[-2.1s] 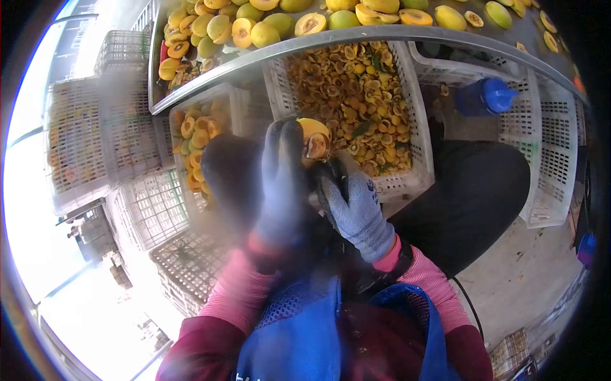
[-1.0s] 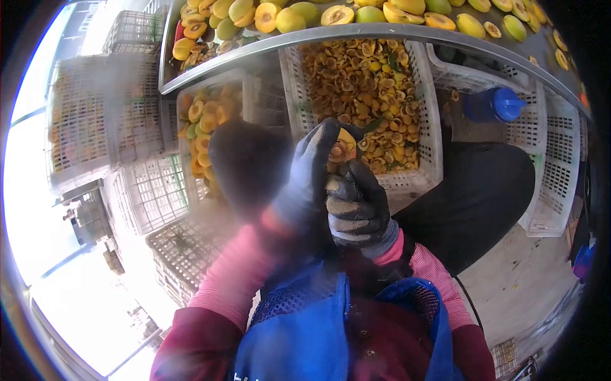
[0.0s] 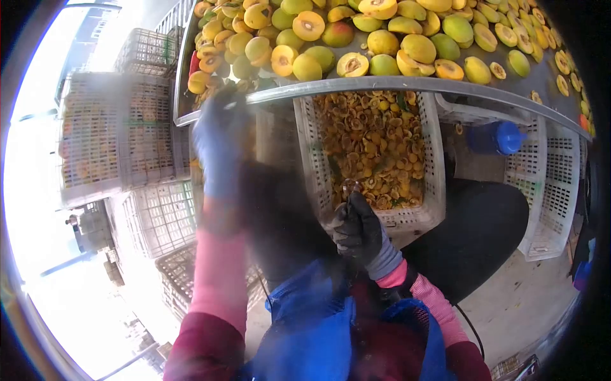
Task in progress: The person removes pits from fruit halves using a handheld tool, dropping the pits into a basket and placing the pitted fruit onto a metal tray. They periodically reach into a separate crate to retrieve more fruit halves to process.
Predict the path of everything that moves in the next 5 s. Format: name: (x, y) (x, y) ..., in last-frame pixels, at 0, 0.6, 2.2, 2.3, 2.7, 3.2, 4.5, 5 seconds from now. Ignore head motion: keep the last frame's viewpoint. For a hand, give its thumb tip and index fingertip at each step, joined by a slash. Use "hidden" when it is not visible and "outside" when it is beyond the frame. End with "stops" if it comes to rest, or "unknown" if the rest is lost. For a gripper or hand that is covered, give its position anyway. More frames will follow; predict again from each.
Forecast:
metal pitting tool: (350, 189) (356, 171) (359, 215) (364, 205) (362, 186) (369, 171) (357, 214) (361, 177)
yellow-green fruit half: (306, 68) (334, 155) (336, 203) (267, 199) hidden hidden hidden hidden
yellow fruit half: (283, 60) (283, 60) (283, 60) (283, 60) (284, 60) (335, 127) (301, 186) hidden
yellow-green fruit half: (258, 50) (258, 50) (258, 50) (258, 50) (258, 50) (258, 50) (258, 50) (301, 99)
fruit pit with flesh: hidden hidden (359, 198) (363, 194) (362, 176) (375, 165) hidden hidden
left hand: (251, 99)/(235, 93) (335, 151)/(339, 134) (324, 191)/(329, 183) (258, 188)/(260, 175) (272, 72)/(255, 62) (340, 122)/(335, 105) (294, 194)/(282, 170) (264, 64)/(241, 61)
right hand: (355, 197)/(345, 210) (356, 197)/(350, 188) (364, 213)/(355, 240) (370, 206)/(355, 222) (368, 190)/(352, 201) (361, 214)/(360, 187) (378, 207)/(365, 235) (366, 185)/(351, 199)

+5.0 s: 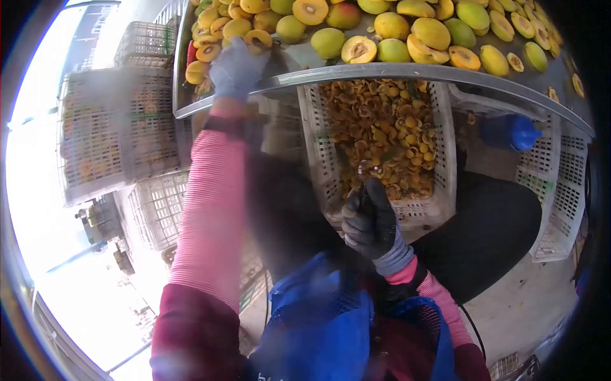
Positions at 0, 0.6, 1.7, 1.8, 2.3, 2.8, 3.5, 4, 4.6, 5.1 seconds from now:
metal pitting tool: (368, 173) (369, 185) (363, 220) (363, 229) (350, 206) (366, 180) (355, 188) (364, 206) (366, 215) (354, 207)
yellow-green fruit half: (301, 99) (373, 181) (370, 210) (371, 217) hidden hidden hidden hidden hidden hidden
yellow-green fruit half: (242, 55) (242, 55) (242, 55) (242, 55) (242, 55) (271, 86) (349, 182) (369, 193) (371, 202) (208, 179)
fruit pit with flesh: hidden hidden hidden hidden (349, 193) (364, 169) hidden hidden hidden hidden
left hand: (262, 51)/(237, 49) (367, 176)/(359, 141) (374, 201)/(377, 178) (372, 207)/(371, 181) (203, 152)/(190, 146) (256, 61)/(246, 51) (356, 180)/(340, 155) (351, 180)/(362, 170) (374, 199)/(378, 181) (224, 177)/(206, 161)
right hand: (373, 181)/(356, 197) (365, 213)/(370, 185) (374, 222)/(366, 250) (374, 220)/(370, 250) (360, 207)/(349, 233) (372, 187)/(357, 216) (362, 217)/(372, 191) (361, 230)/(366, 207) (370, 235)/(354, 242) (367, 212)/(356, 242)

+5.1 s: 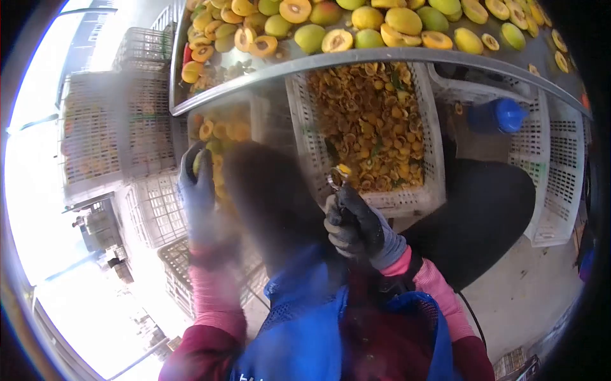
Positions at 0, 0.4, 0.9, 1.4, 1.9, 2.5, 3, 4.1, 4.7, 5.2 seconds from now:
metal pitting tool: (336, 181) (345, 156) (351, 155) (354, 183) (352, 190) (352, 148) (334, 157) (353, 183) (347, 147) (344, 157)
yellow fruit half: (264, 46) (263, 36) (350, 139) (363, 168) (313, 168) hidden hidden hidden hidden hidden
yellow fruit half: (244, 39) (244, 39) (244, 39) (244, 39) (244, 39) (249, 32) (324, 147) (244, 164) hidden hidden
yellow-green fruit half: (278, 26) (278, 26) (278, 26) (278, 26) (278, 26) (278, 26) (278, 26) (278, 26) (276, 30) (342, 138)
left hand: (215, 159)/(198, 146) (273, 41)/(251, 36) (344, 135)/(340, 117) (359, 164)/(359, 145) (303, 162)/(304, 153) (254, 38)/(241, 29) (316, 133)/(325, 131) (247, 158)/(239, 145) (281, 40)/(273, 15) (323, 125)/(337, 120)
right hand: (349, 186)/(341, 216) (351, 171)/(340, 192) (353, 185)/(359, 160) (348, 209)/(349, 194) (359, 186)/(352, 223) (361, 159)/(341, 177) (337, 180)/(339, 161) (362, 181)/(346, 205) (350, 158)/(338, 175) (340, 178)/(350, 155)

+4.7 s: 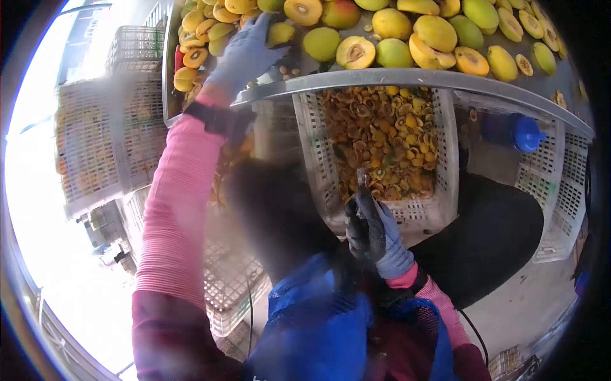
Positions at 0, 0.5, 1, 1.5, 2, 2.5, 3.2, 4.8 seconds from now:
metal pitting tool: (363, 180) (363, 205) (367, 221) (383, 216) (362, 234) (357, 237) (340, 246) (369, 178)
yellow-green fruit half: (280, 33) (362, 190) (373, 216) (371, 224) (360, 216) (362, 226) (343, 224) hidden
left hand: (286, 46)/(276, 14) (342, 179)/(357, 164) (364, 207)/(368, 194) (365, 223)/(371, 200) (356, 227)/(350, 192) (359, 218)/(361, 202) (336, 213)/(347, 208) outside
right hand: (366, 193)/(352, 210) (357, 231)/(369, 201) (363, 247)/(370, 221) (369, 244)/(375, 215) (358, 256)/(368, 226) (355, 255)/(345, 259) (349, 243)/(352, 271) (364, 197)/(362, 193)

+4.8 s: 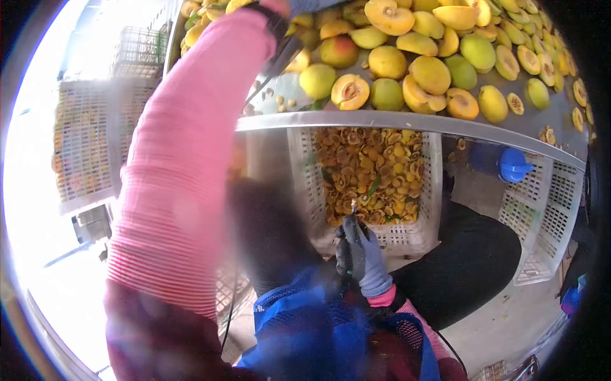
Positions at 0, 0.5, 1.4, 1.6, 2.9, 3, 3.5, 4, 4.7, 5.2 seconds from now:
metal pitting tool: (353, 209) (368, 215) (367, 226) (362, 222) (332, 251) (331, 253) (328, 276) (337, 242) (380, 216) (341, 249)
yellow-green fruit half: hidden hidden (267, 115) (267, 115) (267, 115) (267, 115) (267, 115) (267, 115) (324, 207) (342, 238)
left hand: (348, 2)/outside (300, 95)/(292, 63) (331, 250)/(324, 232) (329, 250)/(322, 232) (329, 234)/(335, 227) (335, 235)/(340, 229) (330, 240)/(342, 234) (180, 215)/(173, 211) (308, 226)/(307, 202) (325, 242)/(337, 228)
right hand: (347, 226)/(345, 222) (348, 243)/(348, 225) (347, 256)/(347, 244) (346, 255)/(350, 244) (332, 267)/(335, 253) (331, 272)/(332, 257) (346, 267)/(330, 294) (348, 243)/(330, 266) (351, 247)/(353, 225) (345, 265)/(355, 244)

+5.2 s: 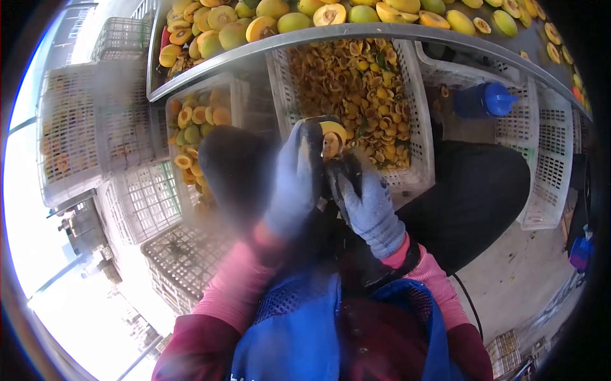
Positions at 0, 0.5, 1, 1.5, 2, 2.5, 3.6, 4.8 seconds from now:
metal pitting tool: (332, 155) (340, 172) (338, 163) (333, 132) (362, 107) (345, 137) (335, 164) (322, 161)
yellow-green fruit half: (331, 139) (341, 157) (203, 157) hidden hidden hidden hidden hidden
yellow-green fruit half: (232, 36) (232, 36) (232, 36) (241, 27) (334, 125) (322, 139) (330, 146) (282, 154)
left hand: (313, 133)/(324, 125) (331, 156)/(333, 138) (207, 151)/(199, 139) (240, 39)/(230, 16) (344, 142)/(330, 91) (307, 130)/(309, 124) (310, 137)/(321, 132) (272, 149)/(282, 141)
right hand: (340, 173)/(347, 149) (348, 188)/(332, 201) (348, 162)/(331, 183) (331, 147)/(323, 161) (353, 141)/(339, 133) (339, 167)/(350, 151) (337, 185)/(345, 162) (338, 166)/(322, 199)

